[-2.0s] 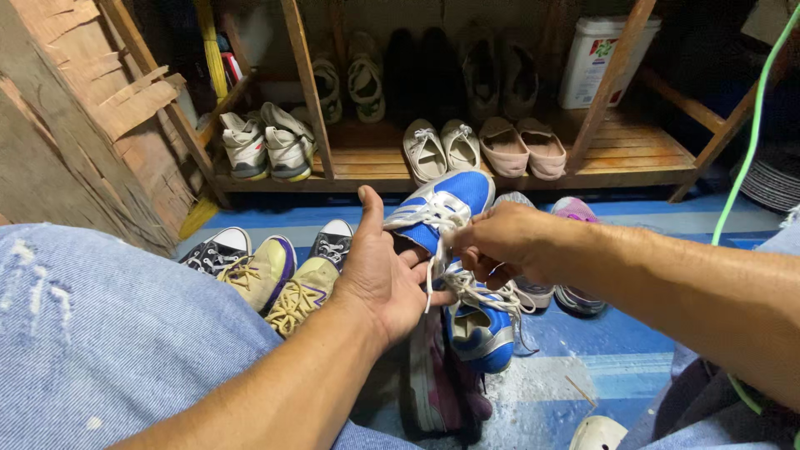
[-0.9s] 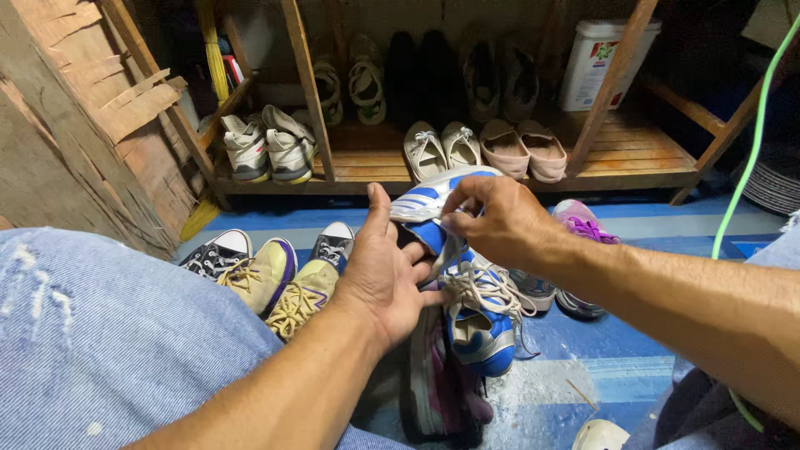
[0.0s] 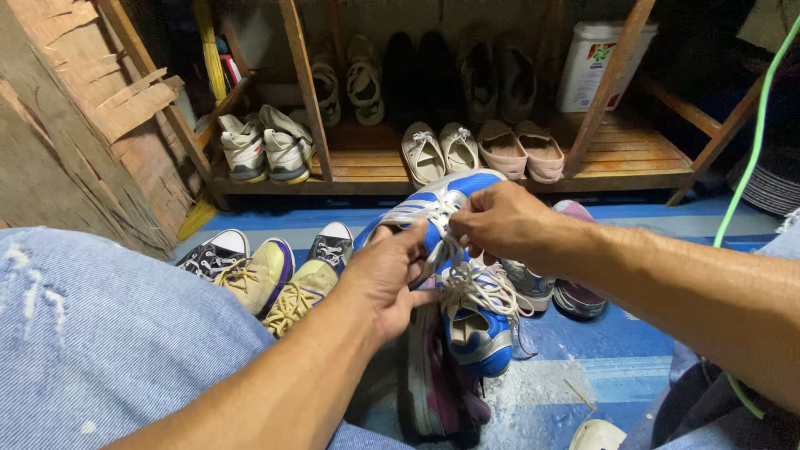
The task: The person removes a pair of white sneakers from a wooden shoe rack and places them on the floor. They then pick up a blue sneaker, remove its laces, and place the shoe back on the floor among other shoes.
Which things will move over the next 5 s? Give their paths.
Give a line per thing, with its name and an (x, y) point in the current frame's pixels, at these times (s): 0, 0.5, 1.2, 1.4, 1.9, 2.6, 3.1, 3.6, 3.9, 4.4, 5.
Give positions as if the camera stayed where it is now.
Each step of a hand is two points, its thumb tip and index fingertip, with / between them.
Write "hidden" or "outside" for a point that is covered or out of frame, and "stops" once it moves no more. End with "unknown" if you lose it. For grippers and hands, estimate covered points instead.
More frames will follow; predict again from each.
blue and silver sneaker: (422, 219) (431, 216) (423, 219) (415, 220) (408, 220) (409, 224) (406, 218) (395, 222) (387, 225) (388, 216) (403, 203)
white shoelace: (444, 222) (443, 219) (433, 229) (432, 227) (424, 222) (431, 228) (437, 221) (424, 228) (413, 212) (413, 220) (424, 205)
left hand: (423, 217)/(425, 216) (415, 226)/(421, 227) (416, 241)/(411, 230) (414, 243)/(405, 232) (412, 243)/(403, 233) (406, 236)/(396, 227) (407, 232)/(394, 221) (396, 235)/(382, 224) (387, 237)/(371, 225) (383, 239)/(372, 229) (382, 230)/(374, 218)
right hand: (447, 221)/(460, 238) (449, 204)/(466, 212) (437, 224)/(443, 235) (450, 207)/(447, 220) (439, 232)/(439, 244) (443, 225)/(440, 239) (464, 186)/(458, 194) (440, 222)/(440, 233) (481, 144)/(479, 164) (454, 197)/(448, 226) (462, 166)/(457, 181)

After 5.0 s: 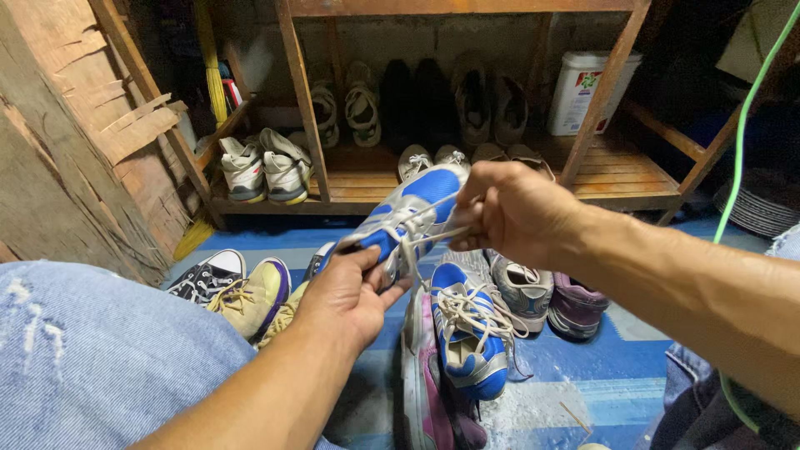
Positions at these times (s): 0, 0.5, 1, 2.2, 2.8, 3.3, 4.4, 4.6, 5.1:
blue and silver sneaker: (398, 225) (395, 244) (402, 240) (399, 243) (408, 237) (403, 254) (405, 268) stops
white shoelace: (419, 228) (413, 255) (410, 249) (414, 245) (424, 244) (431, 261) (436, 286) (439, 266) (437, 272)
left hand: (378, 252)/(370, 240) (357, 248)/(368, 250) (354, 238)/(370, 240) (356, 245)/(376, 241) (362, 239)/(386, 235) (392, 242)/(403, 241) (410, 252)/(408, 256) (402, 249)/(404, 250) (400, 248)/(401, 251)
right hand: (455, 190)/(450, 205) (451, 236)/(441, 261) (463, 255)/(465, 268) (477, 213)/(476, 221) (448, 281)/(464, 278) (432, 242)/(432, 239) (440, 265)/(447, 262) (453, 239)/(469, 245) (458, 245)/(463, 247)

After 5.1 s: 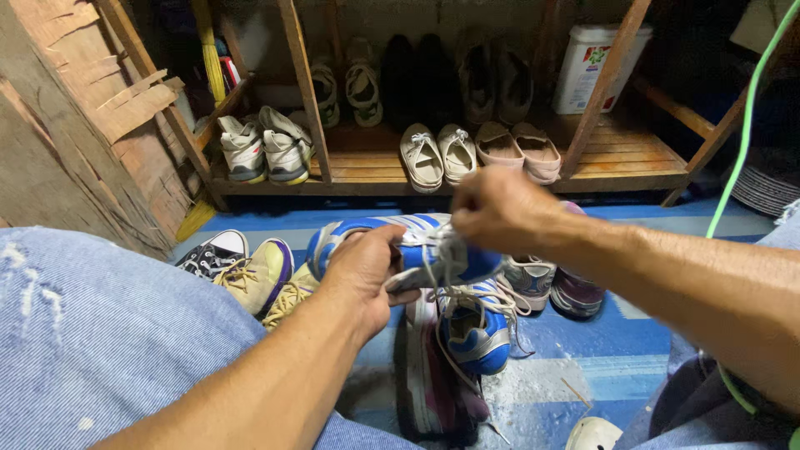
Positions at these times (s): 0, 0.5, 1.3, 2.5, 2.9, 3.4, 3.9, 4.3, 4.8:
blue and silver sneaker: (406, 247) (401, 246) (402, 253) (413, 248) (431, 235) (418, 220) (420, 221) (425, 222) (417, 221)
white shoelace: (438, 252) (436, 261) (442, 256) (432, 248) (445, 241) (427, 218) (428, 214) (437, 224) (426, 221)
left hand: (401, 228)/(401, 231) (402, 228)/(399, 232) (408, 250)/(395, 239) (388, 244)/(388, 239) (419, 231)/(434, 243) (398, 220)/(428, 221) (403, 216)/(429, 220) (414, 222)/(438, 228) (409, 223)/(430, 230)
right hand: (459, 224)/(464, 227) (440, 238)/(440, 234) (455, 224)/(454, 223) (455, 228)/(479, 218) (456, 198)/(475, 166) (446, 218)/(449, 218) (447, 211)/(447, 207) (446, 209)/(457, 226) (431, 223)/(433, 240)

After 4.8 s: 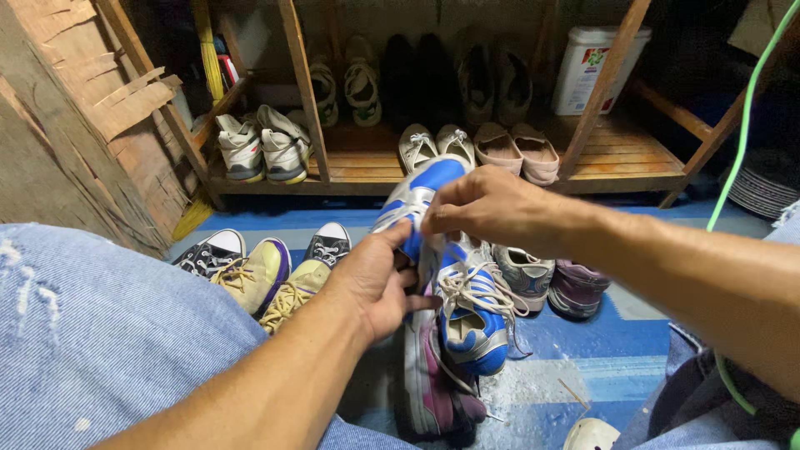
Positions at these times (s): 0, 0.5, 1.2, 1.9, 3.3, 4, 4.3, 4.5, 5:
blue and silver sneaker: (415, 219) (422, 208) (417, 204) (427, 204) (419, 217) stops
left hand: (407, 221)/(428, 227) (403, 207)/(426, 214) (389, 204)/(416, 211) (395, 196)/(426, 216) (387, 206)/(418, 217) (385, 206)/(415, 219) (390, 207)/(420, 221) (381, 206)/(407, 217) (393, 209)/(420, 221)
right hand: (430, 221)/(431, 238) (439, 216)/(436, 211) (441, 209)/(447, 208) (438, 205)/(460, 210) (440, 202)/(457, 220) (452, 198)/(461, 217) (442, 204)/(450, 219) (459, 193)/(474, 212) (449, 202)/(460, 219)

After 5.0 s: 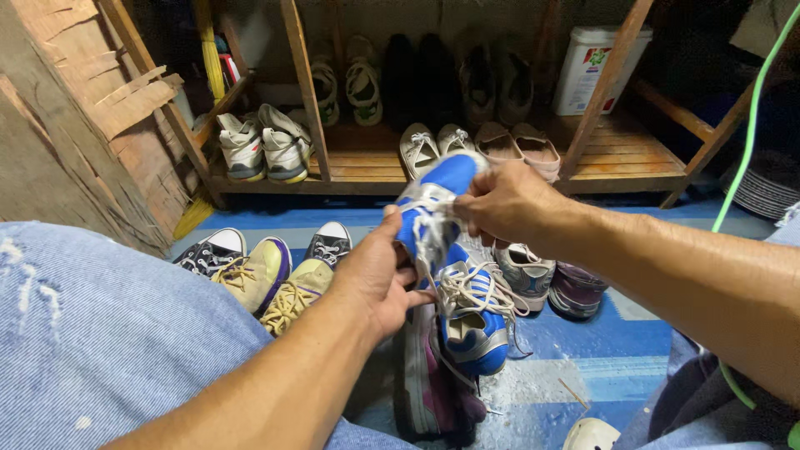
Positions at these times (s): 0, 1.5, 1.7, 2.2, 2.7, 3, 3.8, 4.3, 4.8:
blue and silver sneaker: (425, 217) (395, 213) (406, 214) (395, 216) (417, 230) (396, 238) (403, 251) (396, 245) (391, 242)
white shoelace: (431, 222) (433, 206) (417, 214) (419, 219) (437, 249) (440, 260) (445, 260) (439, 264) (414, 229)
left hand: (394, 209)/(421, 221) (358, 205)/(383, 216) (369, 204)/(401, 217) (361, 204)/(381, 219) (409, 218)/(422, 225) (423, 230)/(433, 241) (423, 236)/(435, 244) (422, 222)/(437, 236) (383, 224)/(385, 226)
right hand: (451, 202)/(461, 220) (518, 173)/(522, 172) (463, 196)/(456, 187) (527, 188)/(530, 196) (436, 214)/(440, 219) (438, 225)/(448, 236) (449, 211)/(455, 219) (436, 220)/(438, 224) (443, 161)/(461, 162)

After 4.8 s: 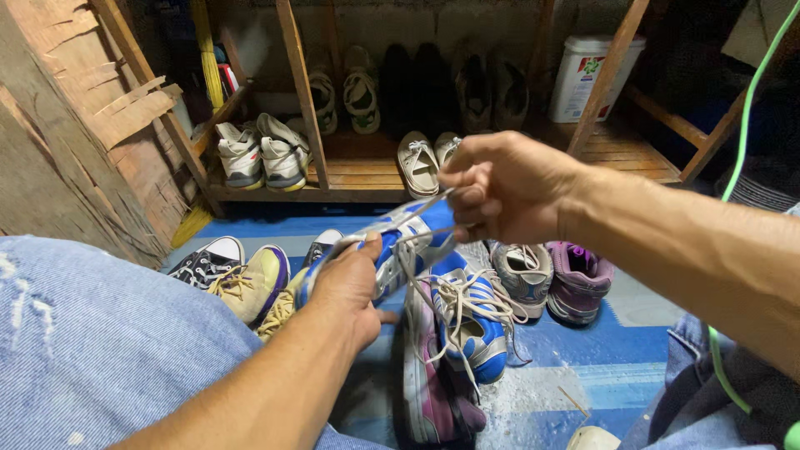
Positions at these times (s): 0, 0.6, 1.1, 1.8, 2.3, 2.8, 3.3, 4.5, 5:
blue and silver sneaker: (388, 250) (382, 245) (377, 242) (378, 236) (382, 252) (386, 253) (394, 258) stops
white shoelace: (410, 238) (414, 254) (411, 249) (409, 232) (423, 264) (420, 247) (439, 268) (436, 271) (441, 264)
left hand: (379, 233)/(382, 235) (376, 223)/(381, 228) (359, 221)/(363, 229) (366, 225)/(361, 227) (392, 227)/(400, 232) (380, 231)/(383, 232) (408, 233)/(410, 241) (411, 235)/(416, 243) (406, 231)/(412, 237)
right hand: (438, 171)/(456, 172) (430, 252)/(429, 283) (448, 217)/(454, 229) (462, 203)/(467, 206) (429, 233)/(424, 227) (441, 222)/(432, 226) (441, 247)/(444, 243) (439, 241)/(447, 234) (449, 230)/(461, 232)

